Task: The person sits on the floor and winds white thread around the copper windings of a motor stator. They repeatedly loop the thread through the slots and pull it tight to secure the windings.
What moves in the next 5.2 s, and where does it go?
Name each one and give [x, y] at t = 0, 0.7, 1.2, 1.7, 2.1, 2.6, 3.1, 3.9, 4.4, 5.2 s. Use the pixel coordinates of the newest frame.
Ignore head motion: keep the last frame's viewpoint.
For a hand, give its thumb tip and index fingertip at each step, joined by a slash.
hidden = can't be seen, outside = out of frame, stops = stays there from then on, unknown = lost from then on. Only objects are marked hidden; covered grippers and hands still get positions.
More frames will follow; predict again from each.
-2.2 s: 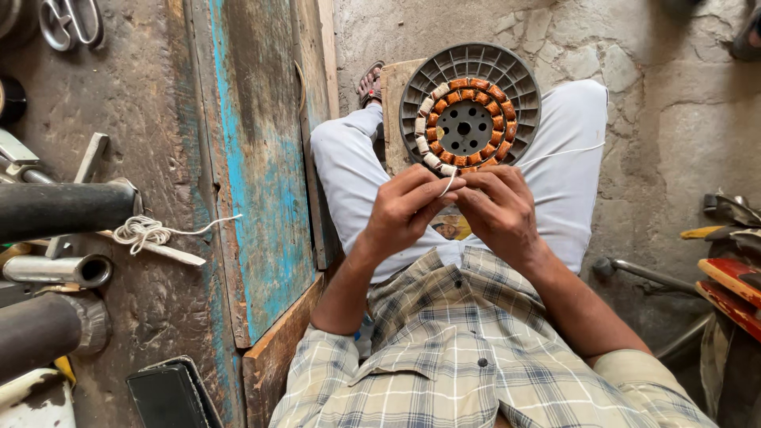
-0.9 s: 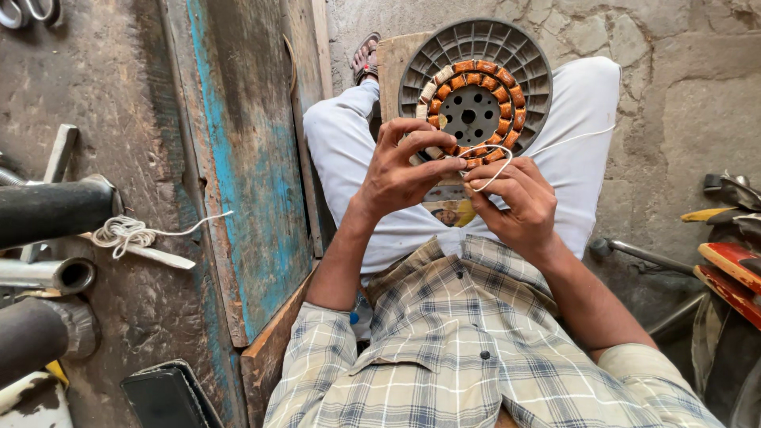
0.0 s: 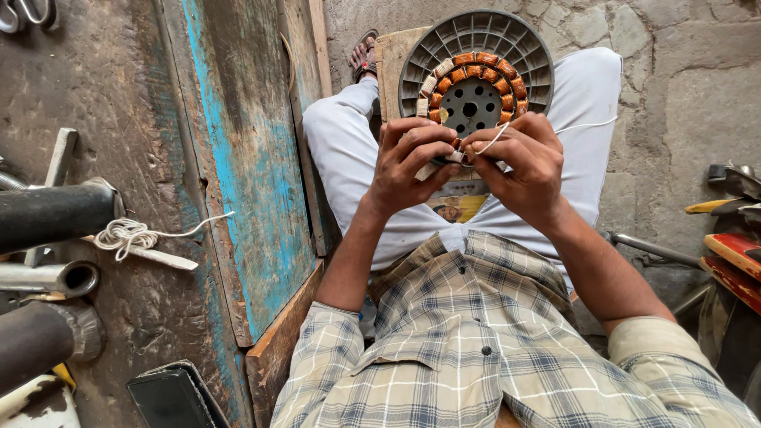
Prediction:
long white binding thread: [497, 136] [489, 115] [501, 117] [584, 152] [482, 186] [461, 180] [461, 178] [463, 177] [461, 175] [460, 182]
left hand: [461, 166]/[451, 149] [465, 171]/[464, 154] [464, 176]/[465, 154] [465, 173]/[463, 155] [461, 172]/[461, 153] [462, 174]/[461, 155] [461, 170]/[465, 152] [463, 165]/[466, 153] [466, 166]/[469, 152] [455, 168]/[454, 157]
right hand: [466, 151]/[479, 153] [470, 142]/[483, 139] [498, 187]/[513, 156] unknown

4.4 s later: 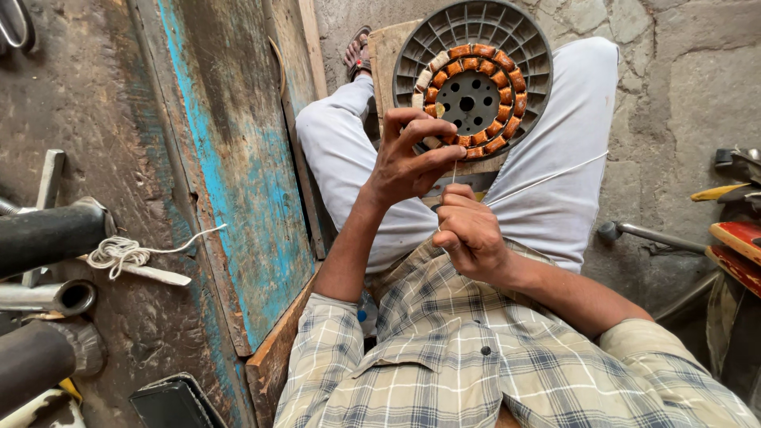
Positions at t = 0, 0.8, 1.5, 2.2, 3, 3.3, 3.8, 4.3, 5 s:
long white binding thread: [454, 176] [454, 183] [529, 201] [505, 211] [475, 220] [464, 142] [434, 175] [457, 204] [434, 167]
left hand: [460, 165]/[463, 152] [449, 168]/[447, 157] [483, 220]/[477, 212] [487, 250]/[487, 217] [466, 242]/[474, 222] [304, 154]/[311, 152] [388, 192]/[399, 195] [451, 226]/[447, 217] [325, 165]/[334, 162]
right hand: [431, 242]/[447, 240] [445, 256]/[459, 245] [587, 193]/[581, 190] [515, 227]/[511, 215] [492, 225]/[495, 213] [622, 134]/[628, 131] [514, 195]/[519, 184] [475, 215]/[478, 203] [522, 181]/[526, 172]

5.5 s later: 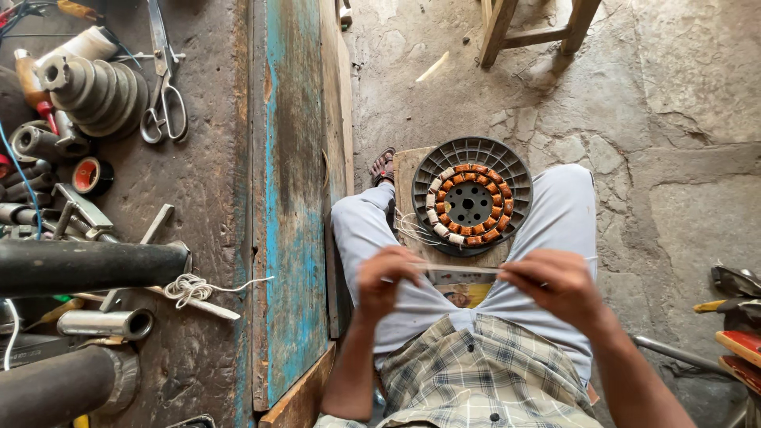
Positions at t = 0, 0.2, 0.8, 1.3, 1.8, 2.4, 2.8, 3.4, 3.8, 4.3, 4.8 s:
long white binding thread: [452, 269] [439, 242] [434, 238] [473, 290] [451, 275] [513, 303] [471, 277] [481, 265] [478, 258] [480, 252] [488, 250]
left hand: [406, 267]/[414, 265] [327, 237]/[326, 230] [345, 240]/[344, 232] [466, 308]/[460, 296] [367, 307]/[377, 307] [488, 341]/[485, 328] [466, 279]/[463, 262] [465, 269]/[460, 265] [466, 265]/[459, 260] [473, 263]/[461, 250] [479, 256]/[468, 240]
right hand: [503, 280]/[507, 271] [537, 256]/[540, 250] [526, 254]/[529, 249] [489, 282]/[493, 270] [547, 241]/[547, 233] [644, 206]/[639, 200] [491, 276]/[487, 265] [500, 267]/[502, 258] [511, 256]/[517, 253] [523, 236]/[532, 237] [521, 232]/[527, 232]

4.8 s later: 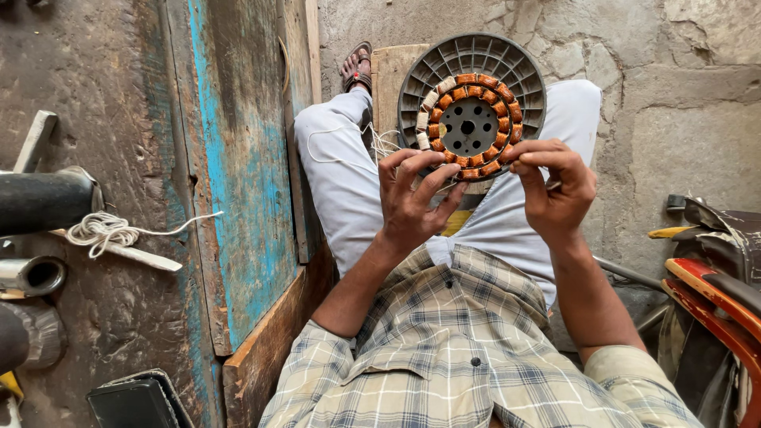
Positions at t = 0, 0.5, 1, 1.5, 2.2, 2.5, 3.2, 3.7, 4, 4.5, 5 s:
long white binding thread: [476, 178] [467, 172] [447, 186] [456, 204] [450, 183] [501, 165] [574, 162] [586, 158] [459, 182] [524, 178] [571, 156]
left hand: [463, 184]/[455, 166] [459, 180]/[458, 168] [456, 209]/[455, 196] [474, 281]/[480, 270] [441, 213]/[450, 213] [439, 222]/[446, 221] [450, 214]/[456, 215] [448, 213]/[454, 214] [455, 216]/[459, 215] [461, 215]/[464, 212] [456, 215]/[462, 210]
right hand: [515, 159]/[523, 160] [487, 157]/[484, 149] [470, 200]/[476, 181] [449, 284]/[437, 241] [534, 175]/[559, 141] [630, 148]/[618, 149] [725, 132]/[749, 119] outside [502, 195]/[506, 178] [609, 151]/[637, 117] [758, 123]/outside

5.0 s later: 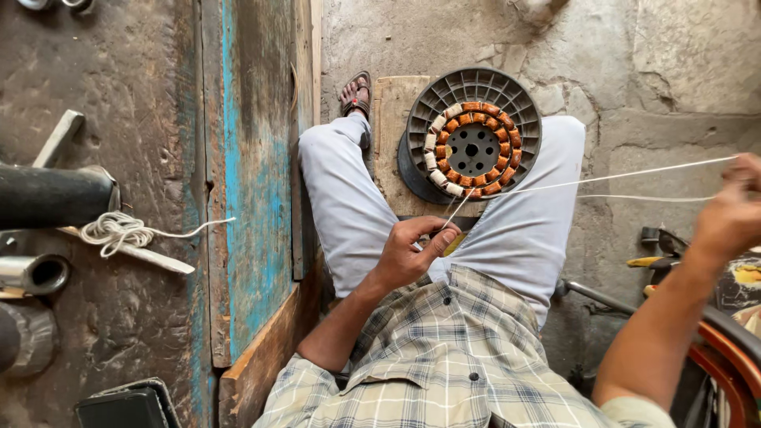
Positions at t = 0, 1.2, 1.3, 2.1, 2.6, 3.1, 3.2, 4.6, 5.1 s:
long white binding thread: [559, 185] [480, 182] [482, 179] [490, 184] [491, 185] [498, 171] [498, 170] [509, 167] [500, 180]
left hand: [454, 236]/[458, 231] [451, 204]/[461, 189] [449, 204]/[461, 192] [446, 200]/[461, 197] [447, 200]/[457, 196] [454, 205]/[448, 185] [455, 204]/[448, 186] [451, 208]/[462, 198] [457, 211]/[464, 199]
right hand: [719, 163]/[725, 157] [452, 227]/[458, 221] [450, 226]/[458, 221] [451, 232]/[459, 230] [456, 229]/[465, 226] [475, 194]/[478, 194] [472, 186]/[478, 187] [476, 182]/[490, 178] [498, 256]/[495, 246]

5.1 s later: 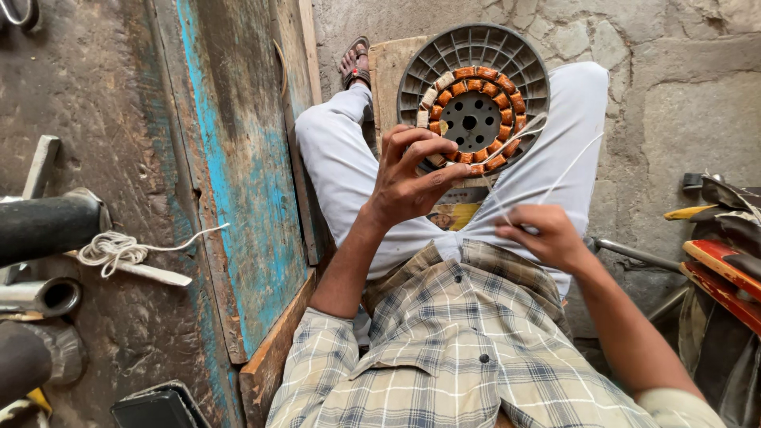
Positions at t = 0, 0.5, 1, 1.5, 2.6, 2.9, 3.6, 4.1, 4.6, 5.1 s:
long white binding thread: [511, 143] [549, 169] [460, 201] [464, 189] [471, 161] [467, 160] [453, 221] [478, 203] [466, 179] [464, 216]
left hand: [464, 183]/[469, 171] [466, 181]/[470, 168] [466, 179]/[469, 167] [469, 180]/[471, 166] [476, 173]/[459, 163] [470, 168]/[457, 160] [477, 210]/[464, 193] [457, 208]/[451, 220] [458, 164]/[451, 185] [447, 222]/[446, 214]
right hand: [516, 223]/[512, 212] [569, 189]/[602, 150] [446, 243]/[447, 228] [439, 253]/[451, 250] [467, 108]/[468, 138] [453, 108]/[455, 142] [450, 258]/[459, 240] [507, 204]/[509, 200] [480, 174]/[487, 171] [496, 220]/[495, 216]

